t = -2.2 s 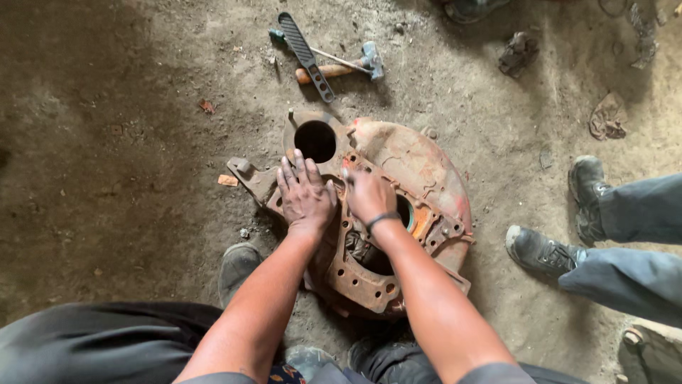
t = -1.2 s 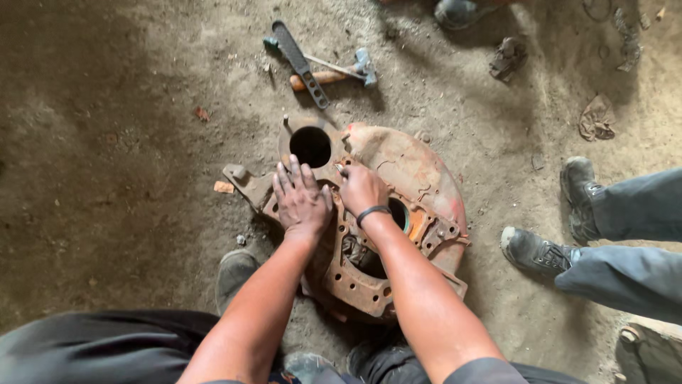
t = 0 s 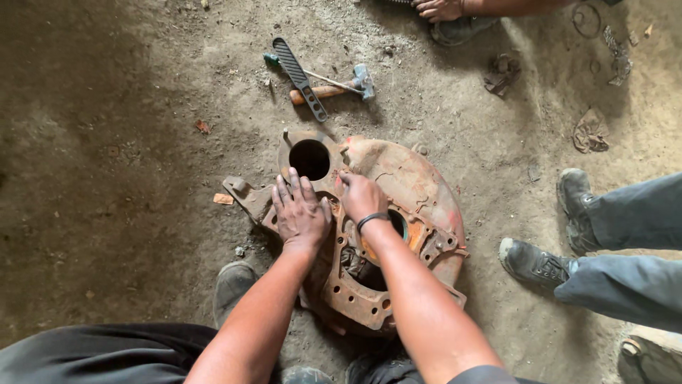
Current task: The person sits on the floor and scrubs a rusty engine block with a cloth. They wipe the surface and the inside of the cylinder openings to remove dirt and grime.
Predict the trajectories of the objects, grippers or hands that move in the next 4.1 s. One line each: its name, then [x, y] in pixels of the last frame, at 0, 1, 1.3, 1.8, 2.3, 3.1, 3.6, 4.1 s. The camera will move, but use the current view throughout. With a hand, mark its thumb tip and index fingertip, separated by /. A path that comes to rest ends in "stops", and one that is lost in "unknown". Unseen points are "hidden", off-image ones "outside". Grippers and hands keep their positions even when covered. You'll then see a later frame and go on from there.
thin metal scraper blade: [341, 175] [340, 173] [340, 171] [338, 189] [338, 174] [339, 198] [337, 179] hidden
right hand: [347, 183]/[340, 176] [344, 183]/[338, 175] [345, 179]/[338, 170] [346, 194]/[335, 186] [340, 181]/[334, 175] [344, 200]/[336, 192] [336, 187]/[333, 180] [333, 190]/[329, 182]

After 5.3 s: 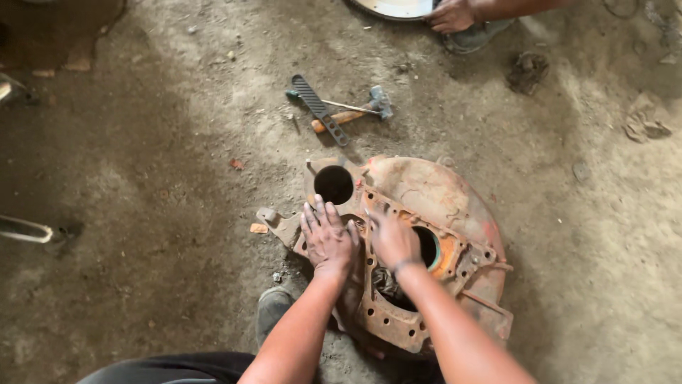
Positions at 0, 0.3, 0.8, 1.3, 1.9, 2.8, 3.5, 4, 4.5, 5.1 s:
thin metal scraper blade: [370, 214] [369, 199] [379, 206] [379, 214] [382, 204] [389, 213] [388, 209] [382, 196] [385, 213] [386, 213]
right hand: [374, 223]/[368, 215] [373, 208]/[367, 200] [380, 213]/[374, 202] [382, 221]/[375, 210] [383, 213]/[378, 208] [392, 220]/[386, 210] [391, 220]/[384, 211] [385, 205]/[379, 198] [394, 225]/[385, 214] [393, 226]/[385, 215]

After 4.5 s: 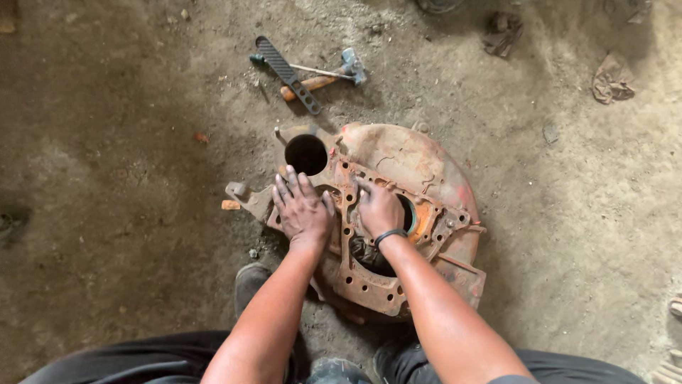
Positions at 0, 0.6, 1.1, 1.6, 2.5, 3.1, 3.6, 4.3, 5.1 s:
thin metal scraper blade: [358, 181] [359, 181] [365, 183] [367, 180] [373, 172] [368, 178] [347, 167] [354, 168] [384, 171]
right hand: [367, 193]/[359, 182] [366, 194]/[358, 183] [368, 194]/[365, 183] [379, 190]/[368, 178] [382, 177]/[373, 169] [370, 180]/[375, 178] [366, 173]/[365, 174] [360, 182]/[371, 171] [386, 177]/[389, 177]

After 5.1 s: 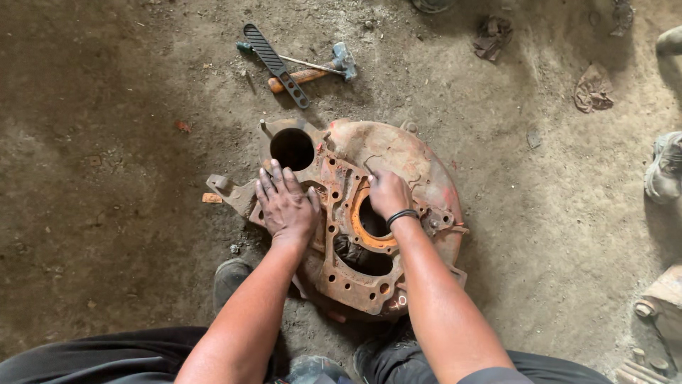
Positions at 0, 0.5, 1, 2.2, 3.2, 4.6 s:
thin metal scraper blade: [370, 171] [356, 173] [355, 187] [359, 168] [341, 173] [338, 168]
right hand: [371, 177]/[374, 177] [364, 174]/[364, 175] [362, 189]/[365, 193] [356, 177]/[359, 175] [349, 177]/[354, 183] [341, 167]/[349, 178]

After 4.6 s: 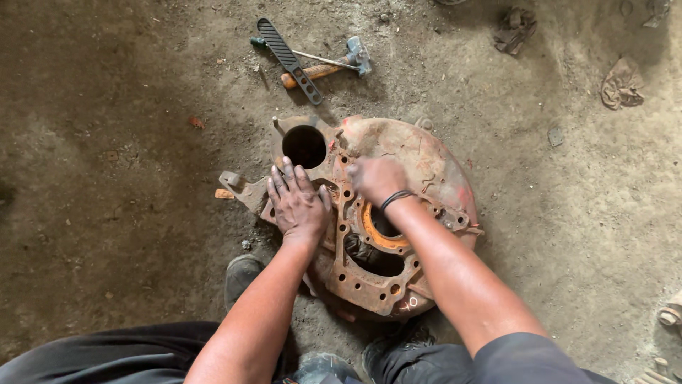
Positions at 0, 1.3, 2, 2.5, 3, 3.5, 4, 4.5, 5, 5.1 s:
right hand: [354, 167]/[362, 178] [367, 168]/[364, 172] [368, 171]/[368, 175] [372, 170]/[371, 173] [367, 170]/[367, 176] [369, 169]/[367, 178] [364, 161]/[364, 161] [363, 158]/[361, 167] [362, 160]/[360, 168] [368, 156]/[366, 158]

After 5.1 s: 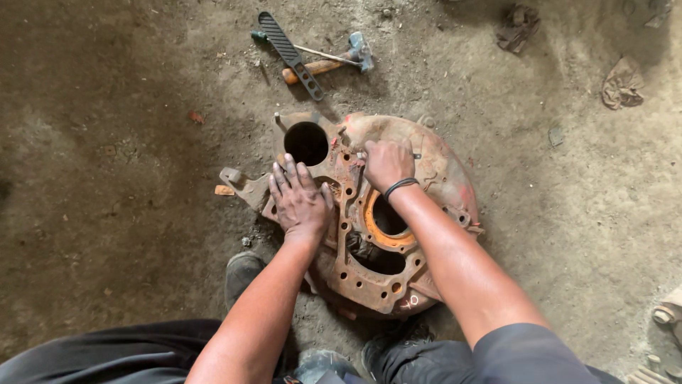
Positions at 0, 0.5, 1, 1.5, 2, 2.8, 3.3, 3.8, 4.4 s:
right hand: [374, 153]/[371, 155] [371, 161]/[370, 164] [362, 161]/[364, 162] [360, 156]/[369, 162] [368, 161]/[367, 159] [375, 164]/[374, 168] [379, 162]/[377, 168] [375, 157]/[373, 163] [369, 159]/[367, 156]

